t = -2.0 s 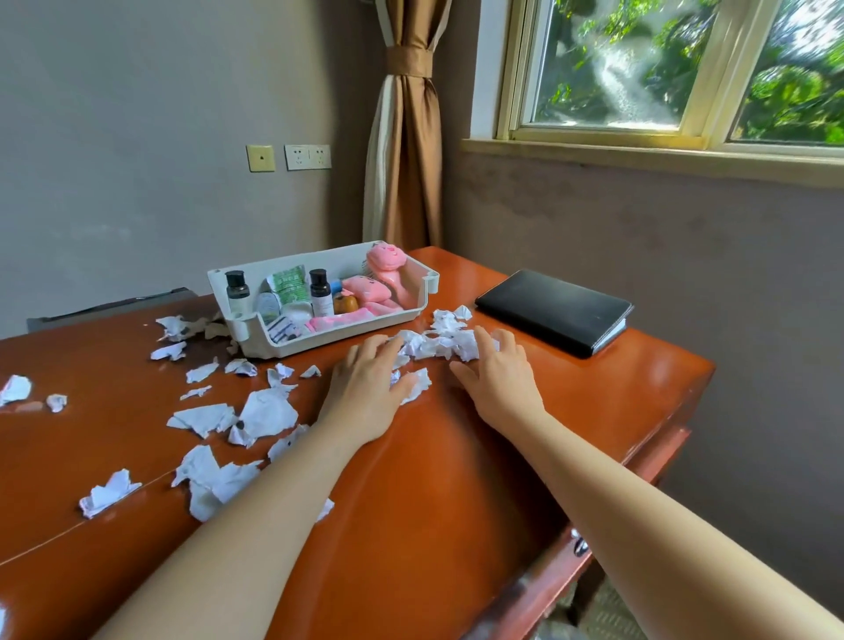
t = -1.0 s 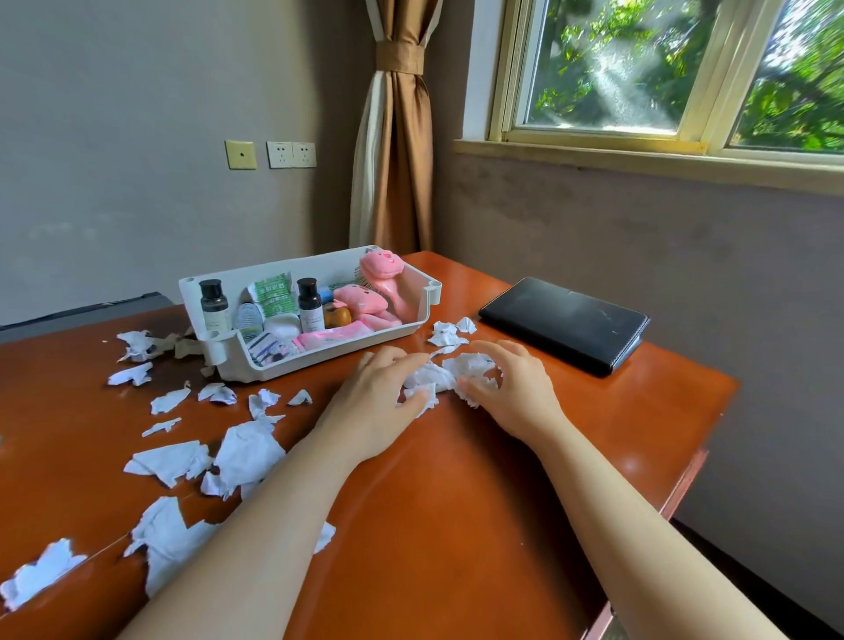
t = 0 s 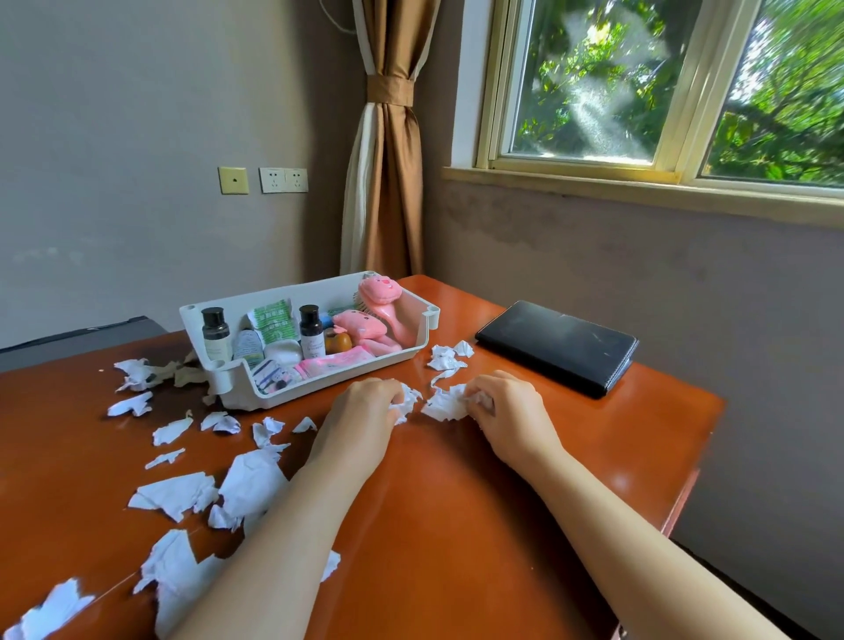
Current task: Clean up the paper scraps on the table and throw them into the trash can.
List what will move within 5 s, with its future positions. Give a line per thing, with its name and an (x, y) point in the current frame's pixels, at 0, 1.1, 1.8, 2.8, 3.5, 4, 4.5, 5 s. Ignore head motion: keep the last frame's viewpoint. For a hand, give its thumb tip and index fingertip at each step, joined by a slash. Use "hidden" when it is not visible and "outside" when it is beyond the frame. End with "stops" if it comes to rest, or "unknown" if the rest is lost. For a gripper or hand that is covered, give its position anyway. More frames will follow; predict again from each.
bunch of white paper scraps: (442, 401) (786, 518) outside outside stops
bunch of large white paper scraps: (244, 495) (244, 495) (244, 495) (244, 495) (244, 495) (244, 495) (300, 478) (311, 461)
left hand: (396, 395)/(402, 378) (724, 516)/(727, 519) outside outside outside (335, 580)/(334, 520) (321, 495)/(292, 442) (323, 452)/(321, 420)
right hand: (473, 397)/(462, 389) (806, 498)/(785, 490) outside outside (715, 639)/(686, 616) (450, 600)/(454, 576) (396, 465)/(407, 415) (400, 376)/(438, 340)

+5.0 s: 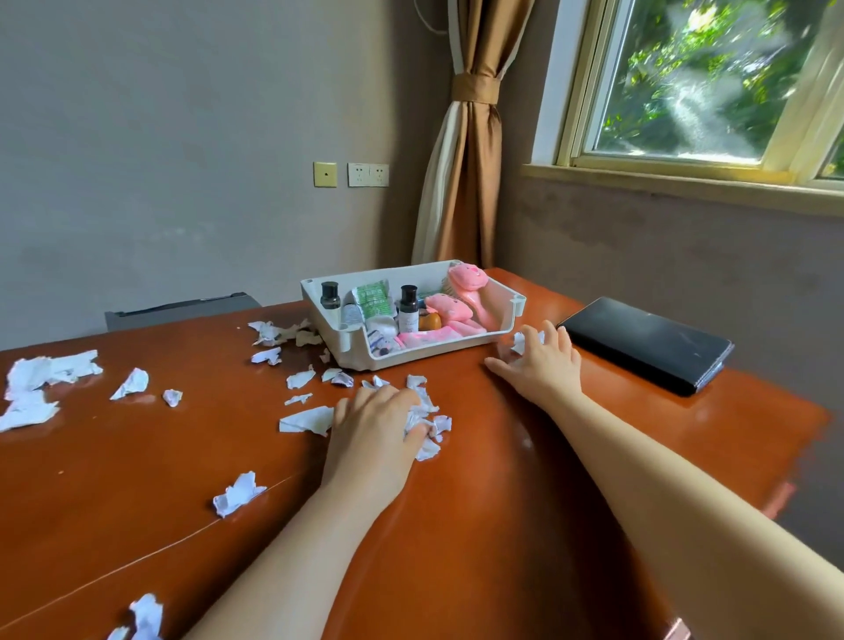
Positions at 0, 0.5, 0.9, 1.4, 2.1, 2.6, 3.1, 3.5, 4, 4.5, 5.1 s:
bunch of large white paper scraps: (411, 416) (414, 414) (411, 419) (397, 417) (397, 420) (454, 407) (679, 464) outside outside outside outside
bunch of small white paper scraps: (522, 343) (512, 356) (453, 397) (441, 405) (455, 408) (537, 377) (798, 455) outside outside outside hidden
left hand: (425, 407)/(421, 381) (427, 405)/(419, 370) (415, 397)/(415, 368) (397, 396)/(395, 372) (404, 401)/(402, 391) (472, 394)/(451, 418) (705, 450)/(702, 475) outside outside outside outside
right hand: (485, 355)/(521, 326) (494, 355)/(502, 361) (455, 352)/(448, 359) (417, 424)/(417, 378) (433, 406)/(434, 406) (511, 375)/(509, 385) (746, 436)/(751, 455) outside outside outside outside

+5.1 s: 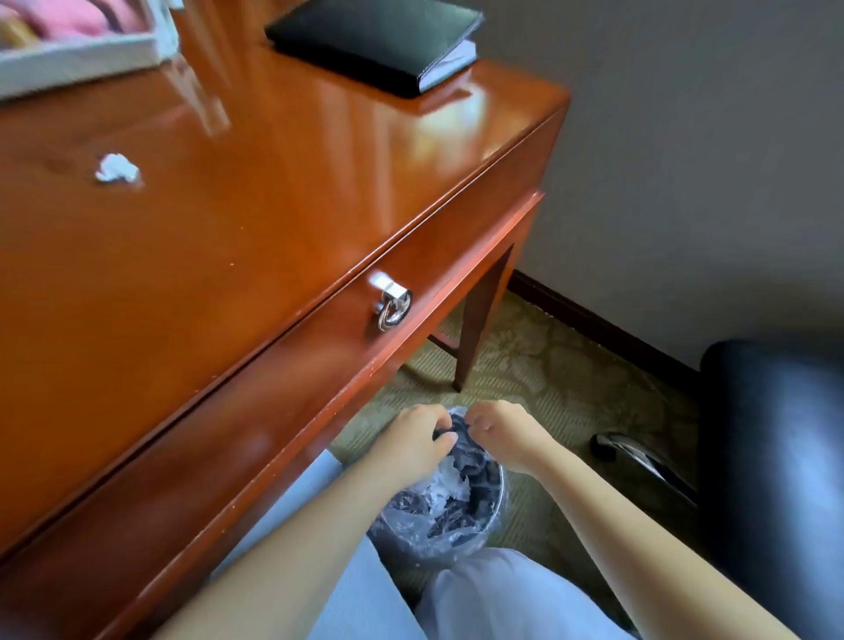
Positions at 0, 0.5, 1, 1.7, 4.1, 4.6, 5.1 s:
bunch of tiny white paper scraps: outside outside outside outside outside outside (13, 94)
left hand: (453, 429)/(450, 422) (422, 357)/(431, 337) outside outside unknown
right hand: (481, 423)/(467, 423) (459, 321)/(438, 306) (104, 248)/(84, 188) outside outside outside outside

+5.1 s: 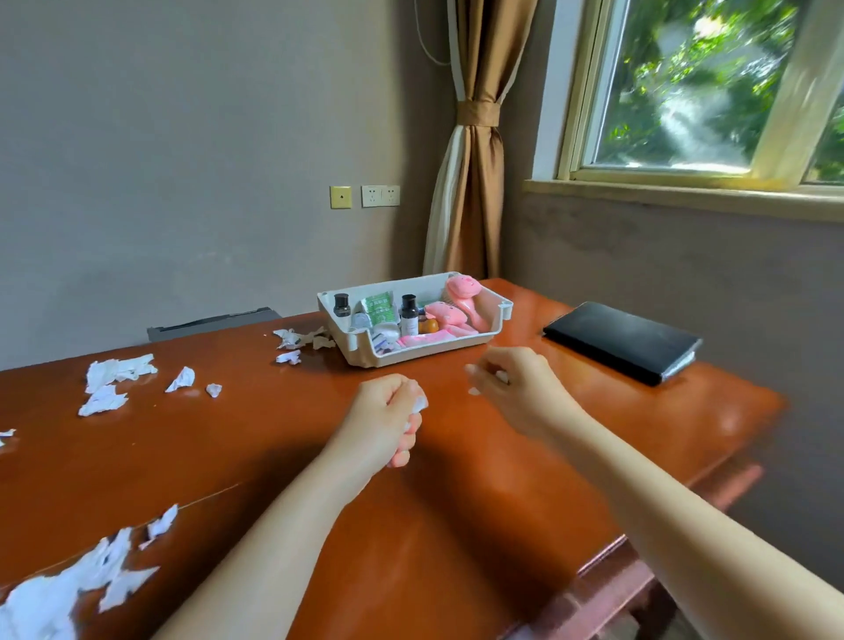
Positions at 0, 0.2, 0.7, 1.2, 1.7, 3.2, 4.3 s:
bunch of torn white paper scraps: (415, 405) (507, 429) (761, 592) outside outside hidden hidden
bunch of tiny white paper scraps: (491, 380) (614, 410) outside outside outside hidden hidden
left hand: (413, 378)/(431, 401) (509, 397)/(517, 435) (763, 553)/(782, 605) outside outside (472, 512)/(486, 492) (166, 386)/(97, 360)
right hand: (463, 364)/(481, 390) (565, 387)/(575, 418) (778, 533)/(793, 577) outside outside (514, 495)/(496, 492) (239, 398)/(255, 387)

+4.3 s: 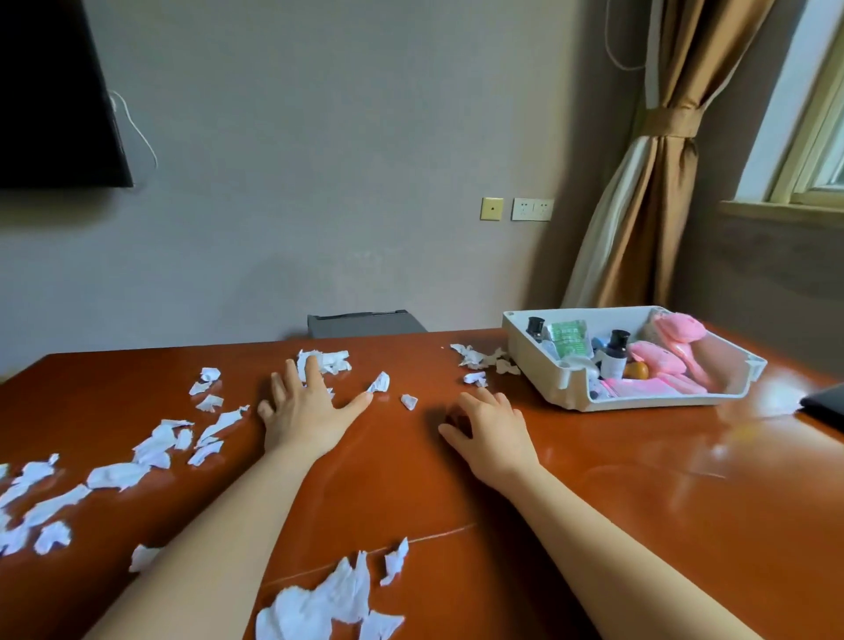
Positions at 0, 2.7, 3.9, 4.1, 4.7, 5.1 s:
bunch of white paper scraps: (323, 364) (388, 368) (771, 485) outside outside outside
bunch of crumpled paper scraps: (480, 363) (460, 371) outside outside outside outside
left hand: (368, 389)/(311, 351) (386, 361)/(391, 368) (842, 431)/(815, 505) outside outside outside
right hand: (439, 418)/(449, 407) (443, 364)/(457, 375) outside outside outside outside

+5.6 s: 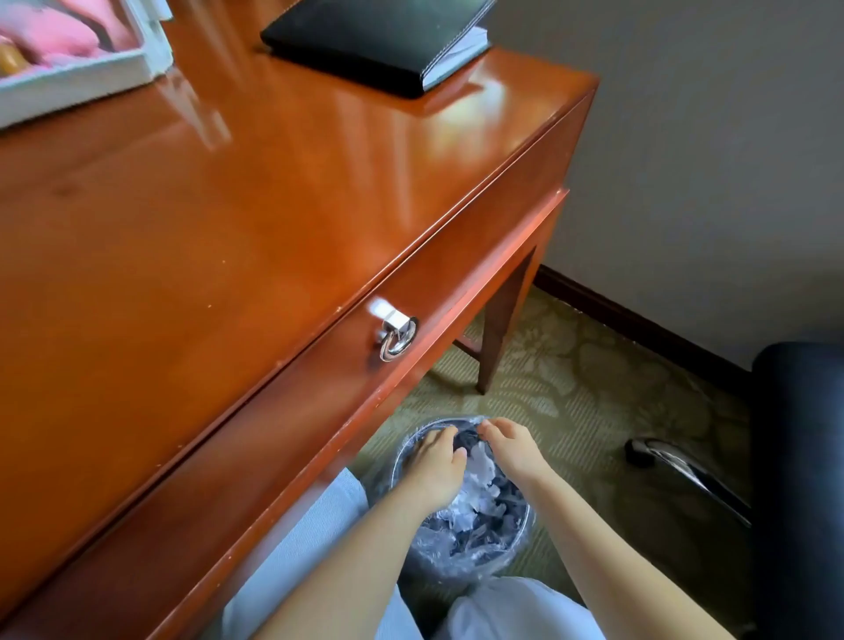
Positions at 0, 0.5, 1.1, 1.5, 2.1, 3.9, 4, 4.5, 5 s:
left hand: (461, 442)/(453, 419) (460, 454)/(458, 438) outside/(81, 577) unknown
right hand: (482, 420)/(476, 439) (489, 412)/(471, 410) (181, 459)/(136, 470) unknown

